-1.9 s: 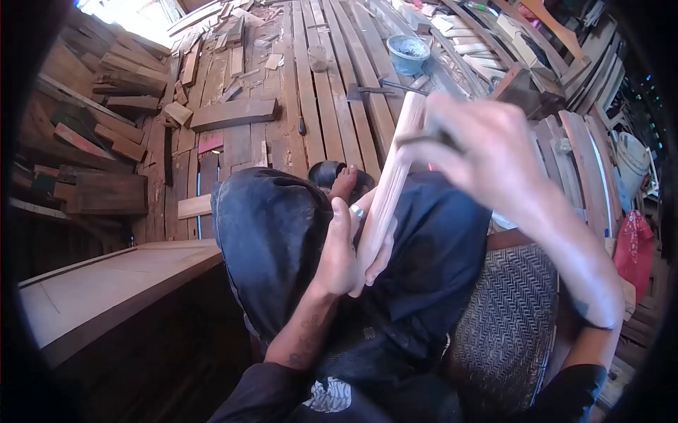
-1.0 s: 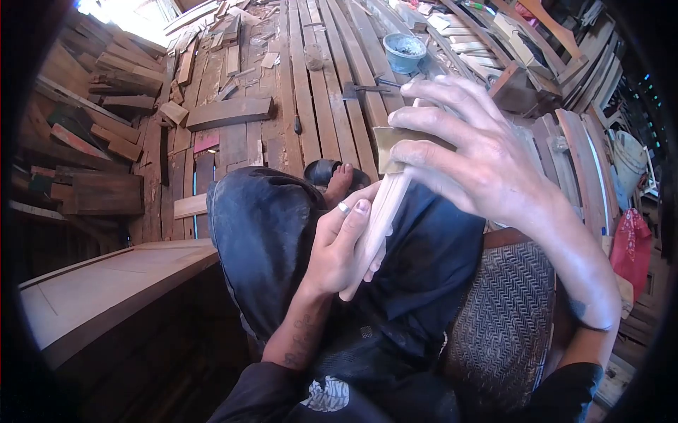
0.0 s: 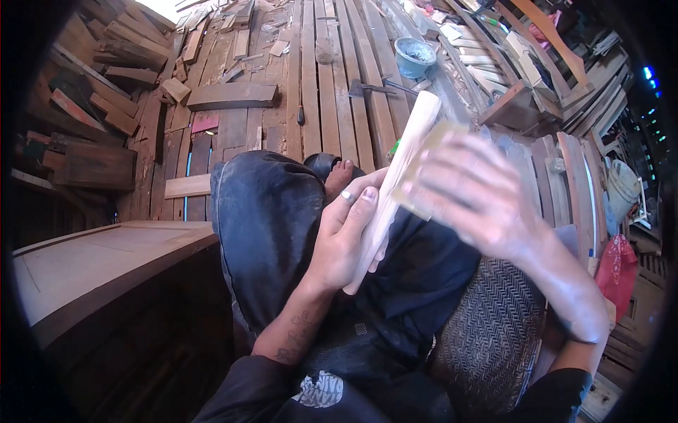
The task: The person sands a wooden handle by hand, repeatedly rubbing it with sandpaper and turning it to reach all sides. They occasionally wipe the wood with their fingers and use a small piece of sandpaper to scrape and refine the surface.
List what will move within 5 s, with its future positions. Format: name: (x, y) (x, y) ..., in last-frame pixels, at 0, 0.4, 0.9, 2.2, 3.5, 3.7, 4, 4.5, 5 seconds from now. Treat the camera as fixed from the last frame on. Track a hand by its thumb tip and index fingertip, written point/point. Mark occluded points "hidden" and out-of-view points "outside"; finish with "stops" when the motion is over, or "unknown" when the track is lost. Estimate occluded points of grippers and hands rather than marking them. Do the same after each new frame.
pale wooden handle: (392, 191) (389, 196) (390, 194) (394, 199) (405, 206) stops
piece of sandpaper: (424, 169) (406, 191) (397, 190) (442, 144) (435, 186) (455, 159) (440, 183) (441, 182) (447, 161)
left hand: (370, 190)/(394, 174) (366, 189)/(392, 176) (346, 179)/(394, 179) (346, 183)/(394, 184) (366, 190)/(408, 192) (365, 191)/(407, 191) stops
right hand: (422, 197)/(406, 191) (410, 236)/(404, 230) (393, 243)/(385, 242) (447, 178)/(425, 173) (447, 226)/(428, 223) (460, 202)/(439, 198) (459, 212)/(440, 202) (452, 220)/(424, 214) (460, 205)/(431, 192)

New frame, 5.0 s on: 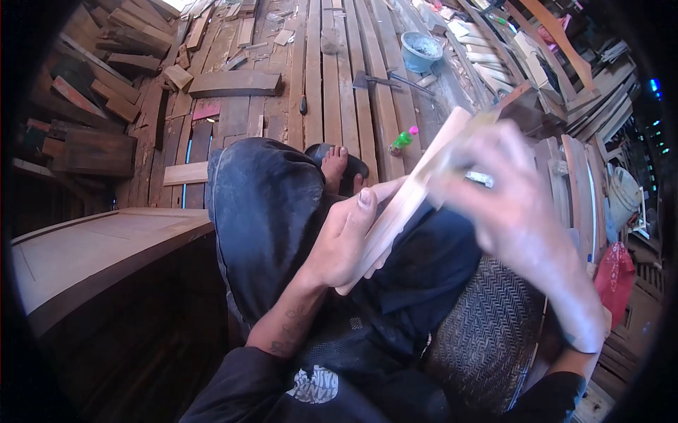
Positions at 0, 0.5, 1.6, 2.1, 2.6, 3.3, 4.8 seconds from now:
pale wooden handle: (405, 200) (406, 199) (405, 199) (407, 200) (411, 201) (407, 197) (393, 183)
piece of sandpaper: (453, 154) (465, 137) (456, 158) (457, 162) (459, 166) (455, 151) (451, 179)
left hand: (367, 185)/(407, 179) (369, 182)/(408, 181) (374, 189)/(406, 179) (371, 188)/(407, 179) (373, 190)/(410, 180) (368, 193)/(406, 181) (370, 192)/(392, 167)
right hand: (465, 201)/(436, 186) (480, 174)/(454, 159) (476, 191)/(444, 177) (476, 193)/(445, 191) (474, 199)/(447, 191) (463, 201)/(443, 191) (464, 214)/(482, 195)

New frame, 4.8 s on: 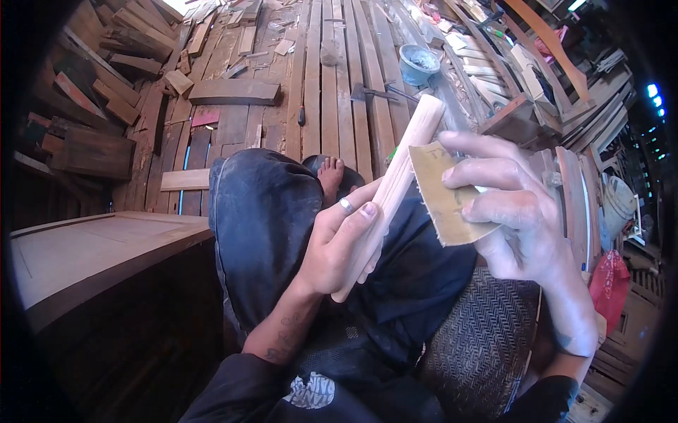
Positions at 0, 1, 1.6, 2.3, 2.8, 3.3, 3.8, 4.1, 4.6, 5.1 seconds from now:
pale wooden handle: (390, 197) (389, 200) (392, 200) (393, 206) (392, 203) (390, 197) (397, 202) stops
piece of sandpaper: (445, 195) (425, 178) (412, 207) (429, 178) (401, 245) (383, 270) (402, 244) (424, 206) (440, 177) (450, 157)
left hand: (368, 206)/(389, 181) (374, 205)/(387, 176) (367, 198)/(391, 178) (340, 191)/(394, 190) (313, 186)/(386, 183) (308, 180)/(389, 180) (313, 187)/(396, 181) (323, 194)/(404, 195) (324, 199)/(400, 191) (318, 196)/(399, 193)
right hand: (457, 227)/(474, 209) (444, 210)/(421, 173) (420, 235)/(415, 210) (434, 214)/(417, 192) (406, 268)/(390, 249) (390, 284)/(377, 268) (412, 260)/(385, 240) (429, 231)/(406, 208) (452, 200)/(430, 172) (454, 192)/(430, 163)

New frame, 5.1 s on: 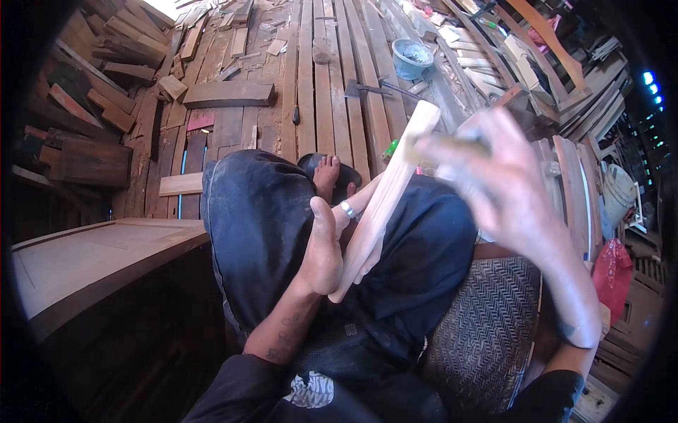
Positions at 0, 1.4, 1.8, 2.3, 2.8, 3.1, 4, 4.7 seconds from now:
piece of sandpaper: (439, 149) (439, 121) (420, 169) (427, 140) (412, 156) (436, 120) (438, 149) (449, 128)
left hand: (303, 194)/(390, 188) (373, 209)/(404, 198) (369, 202)/(398, 188) (362, 197)/(394, 193) (374, 212)/(386, 171) (384, 220)/(393, 173) (378, 214)/(386, 171) (375, 214)/(387, 172)
right hand: (444, 184)/(417, 156) (456, 156)/(450, 127) (437, 198)/(421, 175) (451, 170)/(429, 151) (436, 175)/(418, 131) (457, 156)/(440, 106) (461, 176)/(425, 141) (465, 168)/(435, 127)

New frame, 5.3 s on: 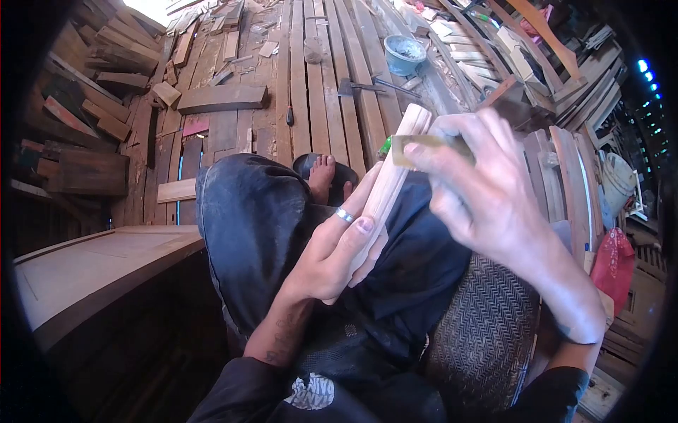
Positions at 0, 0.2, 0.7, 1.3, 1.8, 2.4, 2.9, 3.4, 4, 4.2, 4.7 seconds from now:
pale wooden handle: (381, 201) (380, 201) (378, 201) (385, 202) (386, 203) (385, 205) (394, 207) (386, 200) (380, 199) (381, 197) (384, 209)
piece of sandpaper: (422, 150) (423, 150) (411, 172) (436, 148) (427, 162) (442, 129) (439, 132) (409, 184) (396, 181) (409, 141) (391, 173)
left hand: (369, 217)/(380, 172) (365, 214)/(371, 166) (361, 212)/(380, 173) (366, 219)/(374, 175) (369, 220)/(377, 175) (372, 219)/(384, 175) (379, 227)/(389, 181) (372, 219)/(383, 171) (365, 205)/(377, 169) (358, 211)/(376, 170) (351, 204)/(370, 177)
right hand: (453, 174)/(426, 143) (446, 178)/(422, 154) (435, 188)/(398, 151) (439, 160)/(436, 136) (435, 180)/(429, 158) (442, 156)/(438, 130) (440, 162)/(434, 139) (416, 205)/(416, 178) (414, 206)/(399, 181) (425, 177)/(406, 152) (426, 184)/(394, 149)

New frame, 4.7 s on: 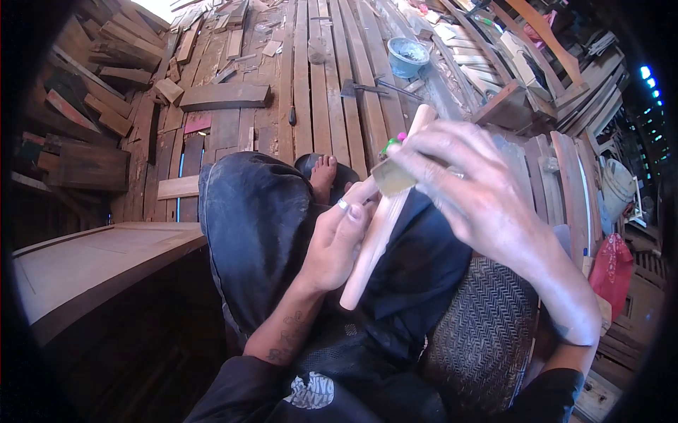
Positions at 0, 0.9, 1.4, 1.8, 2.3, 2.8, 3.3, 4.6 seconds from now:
pale wooden handle: (388, 209) (388, 193) (387, 192) (388, 192) (380, 190) (382, 188) (378, 187) (387, 193)
piece of sandpaper: (396, 174) (398, 191) (408, 163) (393, 191) (398, 178) (385, 201) (398, 163) (411, 131)
left hand: (356, 204)/(374, 177) (330, 184)/(384, 177) (317, 183)/(383, 177) (314, 184)/(386, 181) (301, 183)/(377, 171) (292, 187)/(377, 172) (275, 198)/(377, 173) (359, 202)/(379, 170)
right hand: (430, 185)/(400, 151) (426, 196)/(395, 186) (421, 185)/(400, 171) (404, 217)/(384, 202) (416, 195)/(387, 177) (391, 229)/(370, 224) (411, 188)/(384, 177) (433, 162)/(393, 151)

